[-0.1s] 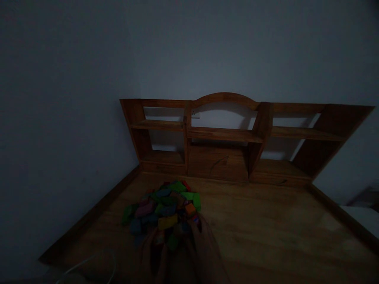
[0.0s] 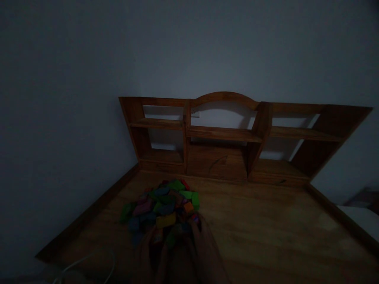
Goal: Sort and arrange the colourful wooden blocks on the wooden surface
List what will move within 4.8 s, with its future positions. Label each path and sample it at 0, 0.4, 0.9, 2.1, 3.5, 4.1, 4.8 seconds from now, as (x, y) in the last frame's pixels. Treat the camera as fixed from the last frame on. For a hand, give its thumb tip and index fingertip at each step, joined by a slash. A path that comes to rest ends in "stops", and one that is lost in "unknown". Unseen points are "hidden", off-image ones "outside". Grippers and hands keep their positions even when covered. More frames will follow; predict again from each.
red picture cube: (195, 219) (203, 217) (223, 216) (229, 216) (235, 214) stops
blue patterned block: (183, 226) (194, 232) (213, 224) hidden (231, 222) stops
orange cube with white picture: (157, 236) (159, 237) hidden (216, 236) (223, 237) stops
long green block: (172, 237) (174, 236) (180, 238) (222, 230) (228, 228) stops
orange cube: (188, 207) (188, 207) (188, 207) (202, 209) (204, 205) stops
dark green block: hidden hidden hidden (200, 227) (211, 231) stops
left hand: (164, 244)/(154, 228) (165, 245)/(154, 228) (176, 248)/(174, 232) (222, 238)/(215, 218) (186, 204)/(184, 195) (189, 209)/(185, 199) (194, 214)/(191, 203)
right hand: (191, 236)/(188, 219) (206, 239)/(198, 219) (221, 232)/(216, 216) (235, 241)/(227, 217) (246, 233)/(241, 224) (248, 232)/(245, 230) (248, 232)/(245, 231)

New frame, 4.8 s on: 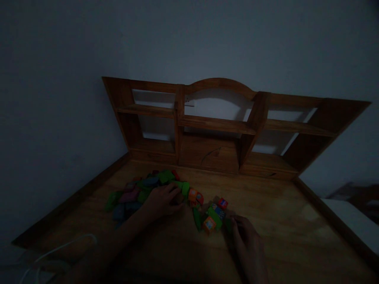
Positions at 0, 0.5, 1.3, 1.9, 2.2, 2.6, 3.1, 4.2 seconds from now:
orange cube: (192, 195) (192, 195) (192, 195) (192, 195) (192, 195) (192, 195) (192, 195) (209, 199)
bright green rectangular block: (185, 189) (185, 189) (185, 189) (185, 189) (185, 189) (185, 189) (186, 190) (201, 193)
flat green block: (177, 185) (177, 185) (177, 185) (177, 185) (177, 185) hidden hidden (193, 192)
brown wooden block: hidden hidden (216, 193) (219, 194) (222, 193) (226, 193) stops
left hand: (182, 204)/(180, 193) (191, 196)/(186, 189) (223, 199)/(215, 191) (224, 197)/(217, 191) (220, 193)/(214, 184) (183, 188)/(183, 178) (180, 204)/(190, 182) (195, 200)/(202, 186)

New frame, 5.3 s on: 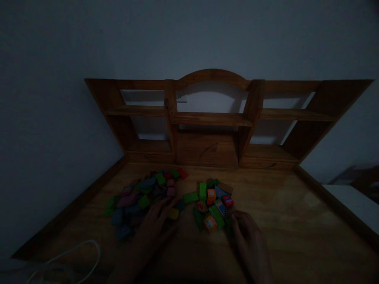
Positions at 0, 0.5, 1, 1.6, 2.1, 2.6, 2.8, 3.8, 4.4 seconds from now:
yellow rectangular block: (173, 214) (184, 216) (190, 218) (191, 224) stops
dark blue block: (181, 205) hidden hidden (186, 211) stops
left hand: (173, 221)/(176, 200) (184, 219)/(187, 202) (181, 214)/(186, 203) (187, 220)/(188, 209) (181, 210)/(178, 198) (184, 210)/(182, 198) (177, 218)/(174, 204) (148, 213)/(143, 198) (148, 211)/(144, 196)
right hand: (235, 218)/(231, 217) (236, 218)/(231, 217) (233, 219)/(229, 217) (229, 222)/(223, 216) (229, 222)/(224, 219) (230, 221)/(224, 219) (230, 222)/(224, 219) (228, 223)/(223, 218) (227, 223)/(222, 216)

